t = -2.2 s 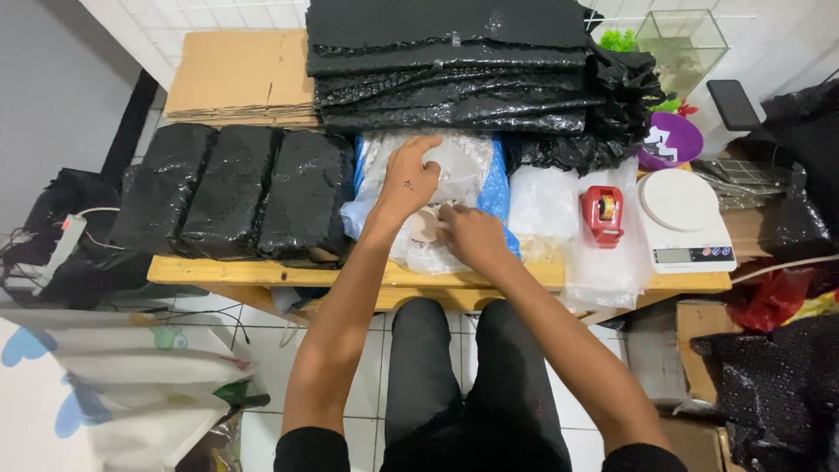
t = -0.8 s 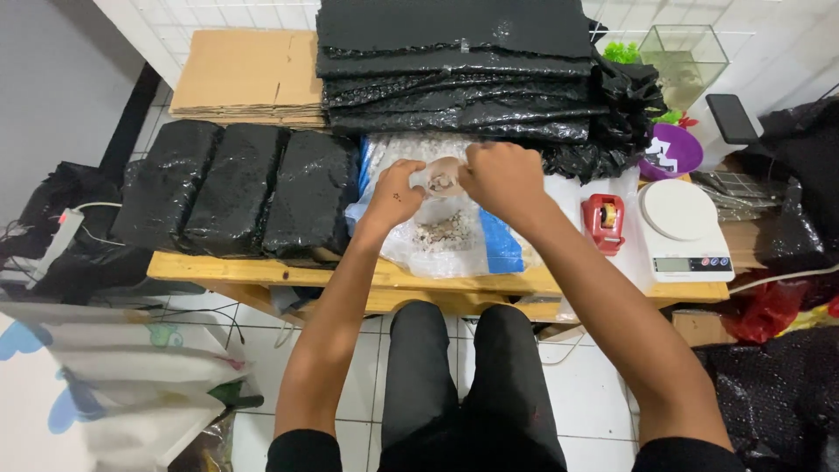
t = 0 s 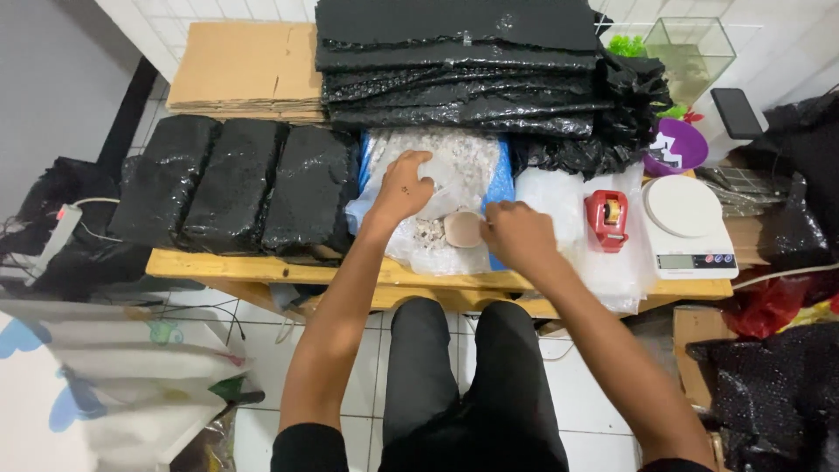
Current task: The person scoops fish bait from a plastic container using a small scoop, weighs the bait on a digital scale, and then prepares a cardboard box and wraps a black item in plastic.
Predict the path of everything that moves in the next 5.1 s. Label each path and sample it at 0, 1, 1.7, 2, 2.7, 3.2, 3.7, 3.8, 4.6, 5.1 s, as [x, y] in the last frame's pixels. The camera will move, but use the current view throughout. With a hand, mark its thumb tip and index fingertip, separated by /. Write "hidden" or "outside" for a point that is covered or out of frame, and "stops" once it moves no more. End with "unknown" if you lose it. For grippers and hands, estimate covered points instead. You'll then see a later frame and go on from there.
pale pink plastic scoop: [464, 229] [456, 226] [466, 173] [448, 173] [474, 202] [440, 225] [469, 225] stops
small clear plastic bag: [443, 186] [443, 189] [445, 203] [440, 203] [443, 189] [479, 169] [566, 162] [596, 174] [717, 219] [747, 233]
left hand: [425, 179]/[429, 155] [418, 185]/[431, 167] [423, 184]/[427, 162] [423, 185]/[424, 161] [422, 181]/[429, 161] [460, 158]/[467, 135] [544, 157]/[562, 126] [576, 167]/[595, 135] [694, 216]/[722, 186] [732, 220]/[763, 196]
right hand: [484, 230]/[491, 227] [486, 230]/[487, 239] [489, 169]/[499, 175] [468, 169]/[483, 171] [503, 205]/[509, 208] [463, 234]/[462, 227] [581, 222]/[578, 215] [628, 232]/[626, 223] [712, 273]/[713, 262] [769, 231]/[786, 208]

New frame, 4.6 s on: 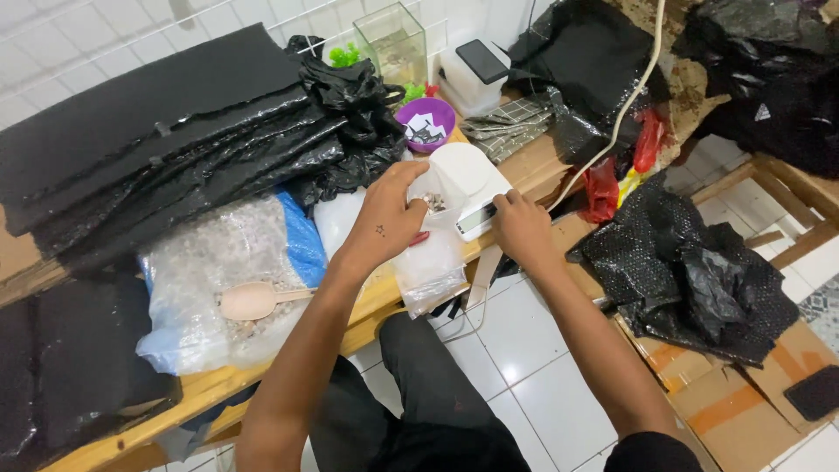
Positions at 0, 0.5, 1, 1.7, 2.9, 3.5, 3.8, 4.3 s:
small clear plastic bag: [437, 194] [465, 193] [472, 184] [470, 167] [462, 160] [464, 159] stops
left hand: [416, 202]/[427, 164] [447, 189]/[462, 155] [444, 164]/[462, 164] [450, 152]/[459, 141] [448, 135]/[459, 128] [448, 134]/[458, 127] [445, 140]/[454, 133] [451, 145]/[455, 132]
right hand: [499, 216]/[497, 207] [477, 184]/[482, 157] [505, 158]/[495, 158] [502, 136]/[483, 140] [472, 131]/[468, 133] [472, 123]/[467, 122] [483, 134]/[471, 138] [483, 140]/[467, 141]

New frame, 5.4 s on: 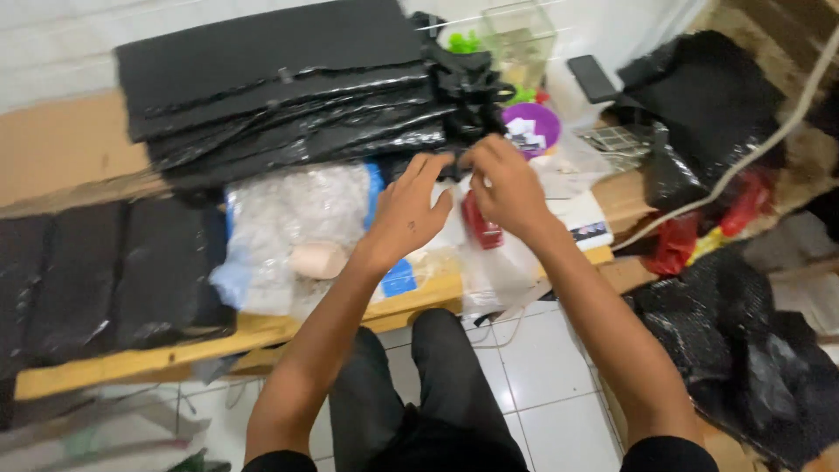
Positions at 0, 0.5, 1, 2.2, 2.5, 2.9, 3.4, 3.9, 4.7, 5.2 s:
pale pink plastic scoop: [320, 260] [317, 262] [321, 239] [317, 255] [337, 249] [400, 241] [530, 195] [631, 177] [624, 147] [617, 152]
small clear plastic bag: [570, 163] [570, 163] [570, 163] [570, 163] [570, 163] [570, 163] [570, 163] [558, 172] [556, 172] [557, 179]
left hand: [444, 197]/[452, 161] [292, 278]/[287, 263] [270, 273]/[265, 271] [265, 261]/[265, 244] [297, 253]/[293, 239] [399, 270]/[387, 222] [539, 230]/[521, 171] [586, 179]/[568, 136] [559, 154]/[565, 143] [564, 159]/[573, 157]
right hand: [477, 176]/[463, 168] [336, 280]/[327, 260] [349, 251]/[334, 244] [332, 258]/[326, 262] [354, 254]/[353, 261] [423, 244]/[412, 228] [584, 204]/[560, 179] [672, 178]/[641, 167] [646, 137]/[642, 128] [642, 141]/[635, 134]

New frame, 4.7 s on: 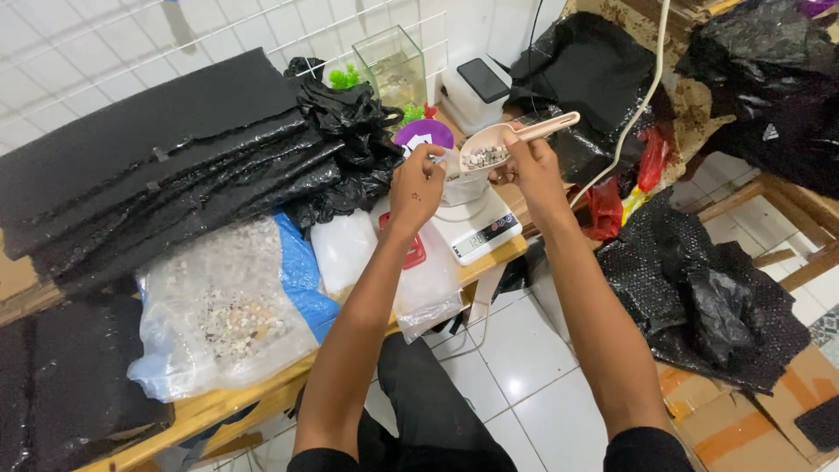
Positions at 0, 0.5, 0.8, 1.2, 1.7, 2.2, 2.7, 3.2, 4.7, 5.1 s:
left hand: [439, 167]/[443, 154] [448, 169]/[458, 164] [449, 169]/[463, 143] [439, 167]/[451, 148] [440, 168]/[444, 151] [443, 168]/[445, 151] [447, 168]/[449, 151] [449, 172]/[454, 155] [468, 151]/[471, 149] [461, 150]/[461, 159]

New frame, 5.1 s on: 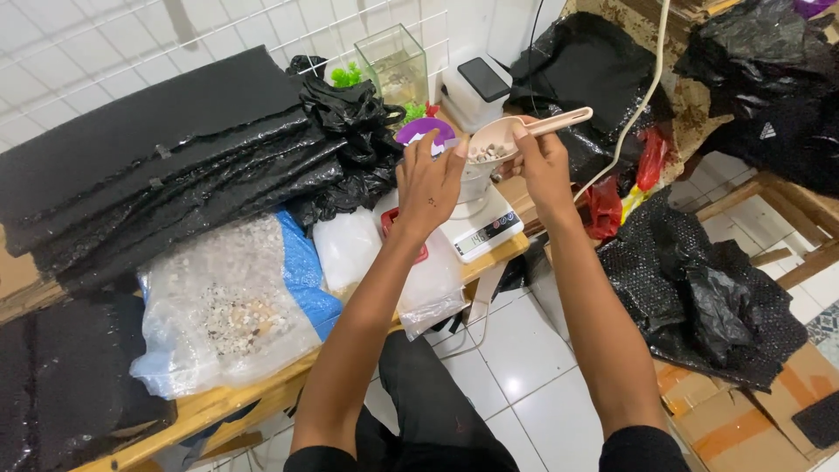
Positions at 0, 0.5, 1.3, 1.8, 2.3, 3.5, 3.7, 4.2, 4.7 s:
pale pink plastic scoop: [502, 139] [502, 139] [505, 139] [501, 138] [504, 139] [505, 139] [507, 139] [457, 151] [321, 261]
left hand: [466, 147]/[465, 156] [471, 143]/[471, 146] [469, 148]/[471, 146] [482, 156]/[487, 145] [468, 149]/[465, 146] [462, 146]/[463, 146] [454, 145]/[457, 147] [419, 175]/[420, 140] [273, 285]/[270, 288]
right hand: [517, 128]/[514, 118] [517, 127]/[513, 116] [519, 126]/[516, 117] [516, 127]/[513, 117] [519, 126]/[515, 118] [522, 128]/[519, 118] [523, 128]/[521, 119] [479, 140]/[460, 150] [334, 242]/[326, 246]

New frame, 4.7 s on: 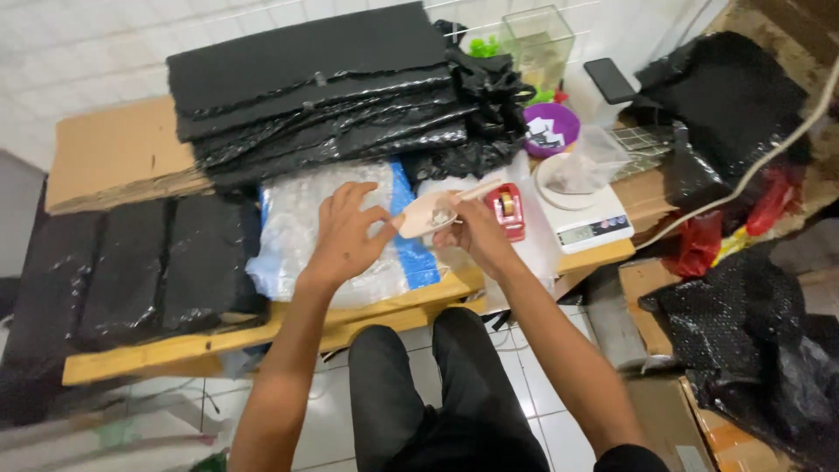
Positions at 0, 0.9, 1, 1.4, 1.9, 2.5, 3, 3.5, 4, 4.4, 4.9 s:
pale pink plastic scoop: [434, 214] [359, 231] [366, 229] [399, 228] [452, 220] [568, 205] [631, 195] [666, 185] [520, 209] [417, 239] [340, 232]
left hand: [395, 222]/[389, 225] [319, 243]/[321, 214] [319, 238]/[328, 212] [376, 237]/[384, 232] [436, 224]/[431, 228] [544, 212]/[544, 209] [615, 191]/[608, 191] [606, 138]/[598, 143] [476, 188]/[469, 190] [358, 238]/[352, 238] [321, 255]/[323, 218]
right hand: [453, 198]/[441, 201] [367, 223]/[367, 215] [379, 221]/[377, 216] [405, 219]/[402, 212] [462, 213]/[457, 203] [594, 200]/[587, 188] [656, 191]/[647, 182] [697, 187]/[691, 177] [539, 205]/[534, 194] [431, 229]/[426, 221] [335, 240]/[333, 215]

